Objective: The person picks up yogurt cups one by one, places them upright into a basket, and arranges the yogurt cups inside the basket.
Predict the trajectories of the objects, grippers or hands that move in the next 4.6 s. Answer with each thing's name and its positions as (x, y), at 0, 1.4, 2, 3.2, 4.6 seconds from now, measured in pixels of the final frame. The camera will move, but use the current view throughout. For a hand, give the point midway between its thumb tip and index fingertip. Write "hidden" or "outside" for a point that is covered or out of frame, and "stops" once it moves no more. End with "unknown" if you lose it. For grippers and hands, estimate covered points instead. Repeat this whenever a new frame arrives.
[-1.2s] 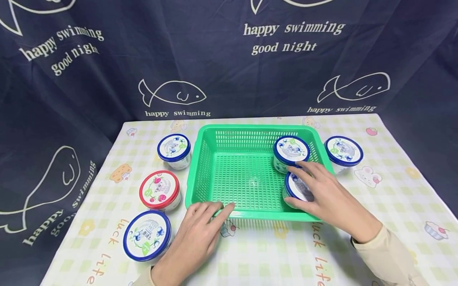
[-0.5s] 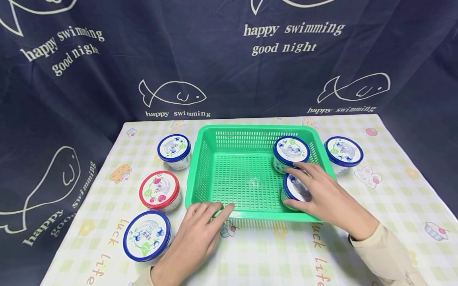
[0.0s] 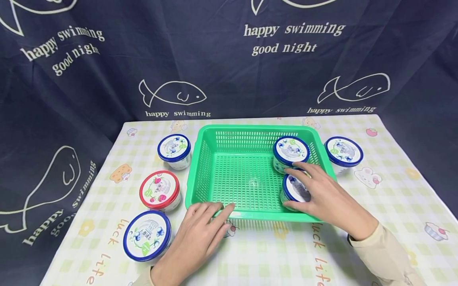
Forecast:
right hand: (290, 188) (295, 186) (308, 168) (325, 154) (338, 145)

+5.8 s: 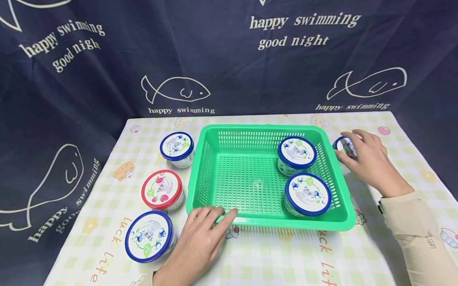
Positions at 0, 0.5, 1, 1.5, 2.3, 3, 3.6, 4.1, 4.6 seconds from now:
blue-lidded yogurt cup: (349, 153) (349, 154) (349, 153) (349, 152) (354, 150) (360, 146) (365, 140) (364, 138) (360, 138)
right hand: (345, 143) (344, 145) (342, 146) (343, 146) (350, 142) (361, 134) (364, 129) (364, 128) (360, 127)

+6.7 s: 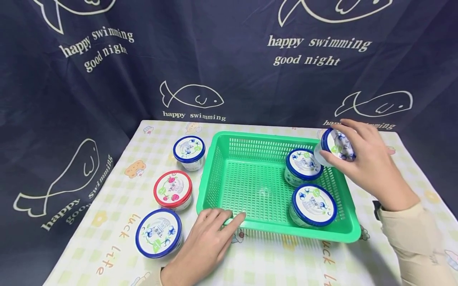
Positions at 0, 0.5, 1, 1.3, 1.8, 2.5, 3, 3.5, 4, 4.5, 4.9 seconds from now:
blue-lidded yogurt cup: (336, 148) (329, 150) (321, 150) (316, 150) (305, 148) (293, 146) (284, 147) (278, 150) (274, 151) (270, 153) (268, 156)
right hand: (333, 140) (325, 143) (317, 143) (311, 144) (299, 143) (286, 141) (276, 142) (271, 145) (267, 146) (262, 150) (259, 154)

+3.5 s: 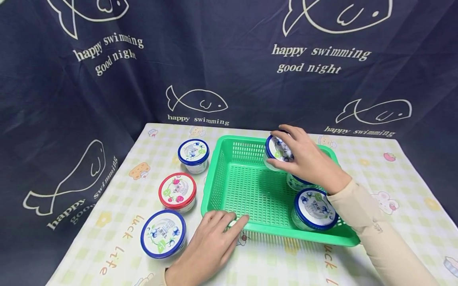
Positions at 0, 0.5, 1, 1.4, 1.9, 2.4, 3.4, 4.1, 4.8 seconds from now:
blue-lidded yogurt cup: (282, 153) (278, 154) (273, 156) (271, 159) (270, 162) (270, 164) (271, 166) stops
right hand: (275, 148) (270, 149) (266, 153) (263, 157) (262, 159) (262, 161) (262, 164) (269, 166) (279, 168)

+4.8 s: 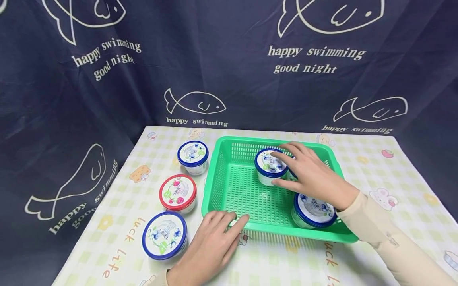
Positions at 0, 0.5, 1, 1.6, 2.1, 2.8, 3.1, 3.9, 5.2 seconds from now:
left hand: (251, 227) (250, 228) (250, 228) (251, 227) (251, 227) (250, 228) (250, 227) (249, 226) (236, 218)
right hand: (276, 168) (285, 171) (293, 177) (298, 190) (308, 201) (327, 205) (334, 204) (342, 218) (343, 220)

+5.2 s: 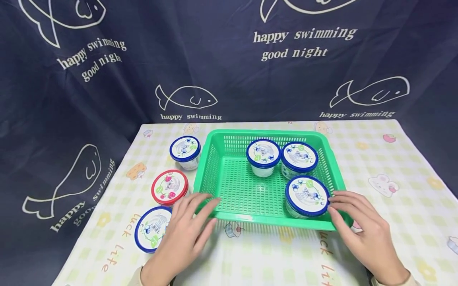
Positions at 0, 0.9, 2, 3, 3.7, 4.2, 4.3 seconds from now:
left hand: (223, 211) (208, 211) (198, 215) (183, 217) (182, 220) (182, 225) (183, 226)

